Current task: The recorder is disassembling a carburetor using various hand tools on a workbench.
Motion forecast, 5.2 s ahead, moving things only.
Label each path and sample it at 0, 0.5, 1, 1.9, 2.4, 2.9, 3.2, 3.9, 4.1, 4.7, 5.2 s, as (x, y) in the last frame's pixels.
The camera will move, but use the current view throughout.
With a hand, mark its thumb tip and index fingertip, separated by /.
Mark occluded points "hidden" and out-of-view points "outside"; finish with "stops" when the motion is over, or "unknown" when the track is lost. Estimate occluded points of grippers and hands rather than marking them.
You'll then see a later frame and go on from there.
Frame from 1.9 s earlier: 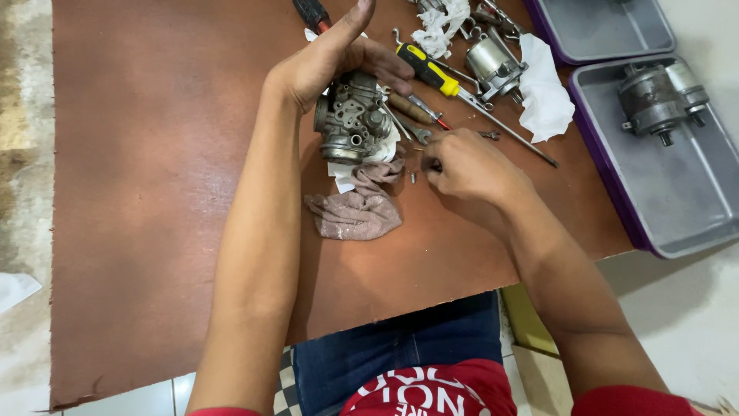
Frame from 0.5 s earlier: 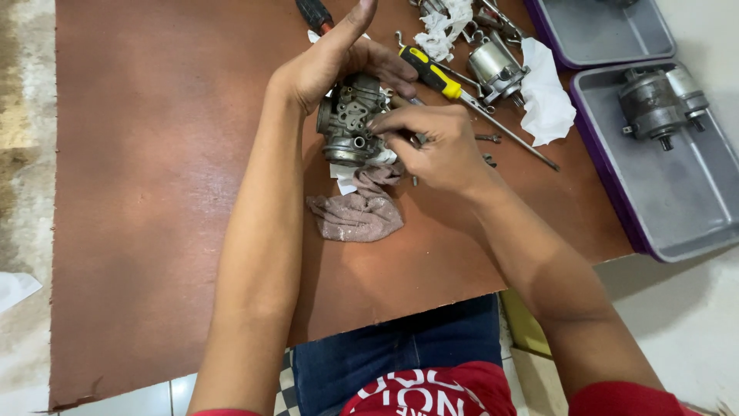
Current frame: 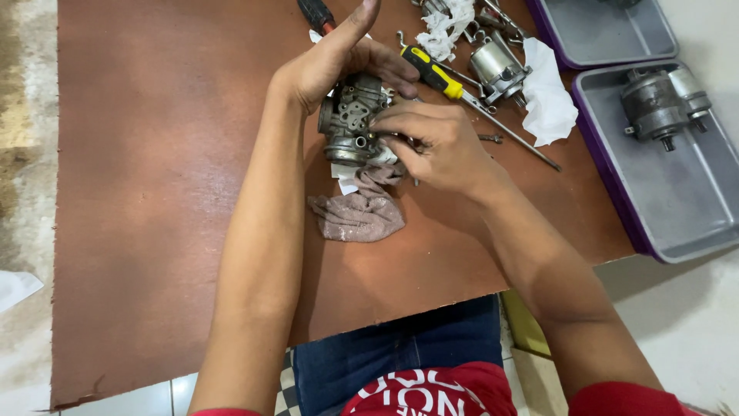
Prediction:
left hand: (364, 3)/(413, 80) (366, 6)/(412, 76) (366, 6)/(413, 76) (370, 6)/(412, 78) (370, 5)/(412, 77) (370, 5)/(412, 79) (367, 4)/(410, 80) (374, 7)/(410, 80) (371, 10)/(409, 80) (375, 11)/(410, 81) (374, 17)/(409, 80)
right hand: (389, 144)/(375, 129) (378, 137)/(381, 129) (380, 138)/(377, 133) (377, 132)/(389, 134) (380, 134)/(375, 132) (380, 132)/(384, 134) (380, 133)/(388, 135) (376, 145)/(389, 128) (388, 141)/(381, 124) (376, 136)/(384, 136) (373, 148)/(379, 145)

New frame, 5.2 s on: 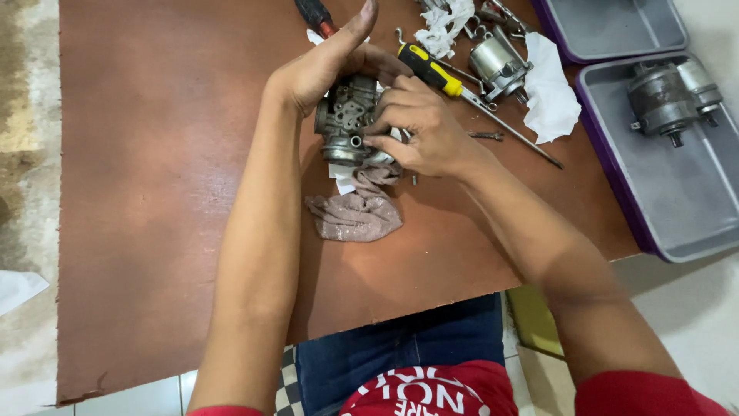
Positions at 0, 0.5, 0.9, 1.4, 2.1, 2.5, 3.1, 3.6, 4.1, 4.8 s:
clear screwdriver with red cap: hidden hidden hidden hidden hidden (430, 115) (425, 114) (440, 90) (445, 53) (419, 77)
left hand: (363, 11)/(405, 75) (369, 16)/(407, 76) (373, 18)/(405, 80) (376, 20)/(409, 80) (368, 16)/(406, 78) (370, 19)/(400, 70) (372, 22)/(398, 71) (368, 21)/(398, 70) (375, 95)/(397, 77) (357, 112)/(394, 79)
right hand: (370, 144)/(375, 141) (371, 139)/(369, 136) (366, 141)/(366, 136) (369, 142)/(382, 142) (393, 137)/(383, 126) (458, 87)/(455, 75) (452, 129)/(452, 122) (457, 115)/(455, 105) (414, 87)/(440, 33) (385, 111)/(408, 69)

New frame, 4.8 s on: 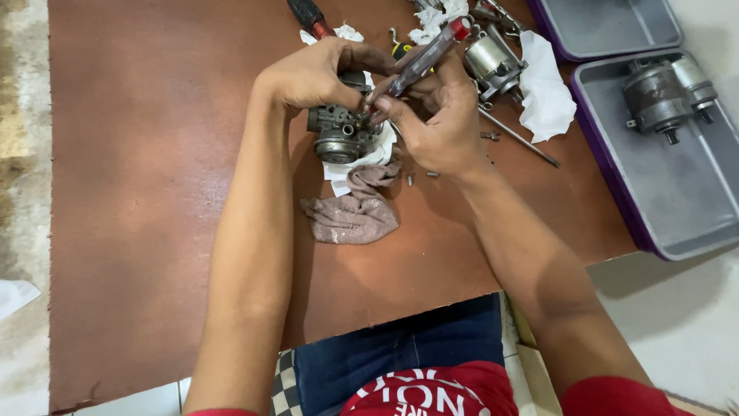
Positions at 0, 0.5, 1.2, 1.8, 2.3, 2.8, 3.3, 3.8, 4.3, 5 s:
clear screwdriver with red cap: (416, 69) (402, 75) (389, 72) (385, 67) (379, 72) (381, 76) (376, 82) (376, 81) (377, 83) (384, 70)
left hand: (354, 107)/(392, 72) (353, 100)/(392, 72) (354, 31)/(389, 52) (359, 29)/(390, 53) (360, 33)/(382, 66) (360, 35)/(381, 56) (360, 31)/(348, 75) (357, 35)/(378, 52) (353, 36)/(380, 49) (357, 35)/(380, 55)
right hand: (382, 105)/(403, 61) (373, 116)/(391, 70) (365, 112)/(405, 20) (368, 110)/(422, 11) (364, 112)/(396, 18) (364, 87)/(390, 20) (375, 90)/(375, 34) (357, 97)/(375, 41) (356, 95)/(380, 38) (367, 82)/(391, 19)

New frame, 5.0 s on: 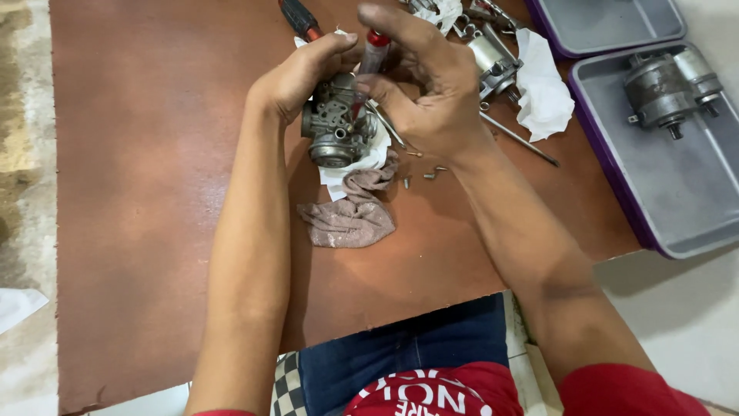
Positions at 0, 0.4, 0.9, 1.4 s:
left hand: (344, 39)/(371, 57) (346, 39)/(348, 68) (345, 42)/(371, 59) (342, 40)/(368, 54)
right hand: (354, 85)/(370, 21) (363, 87)/(364, 37) (343, 99)/(369, 33) (352, 88)/(369, 37)

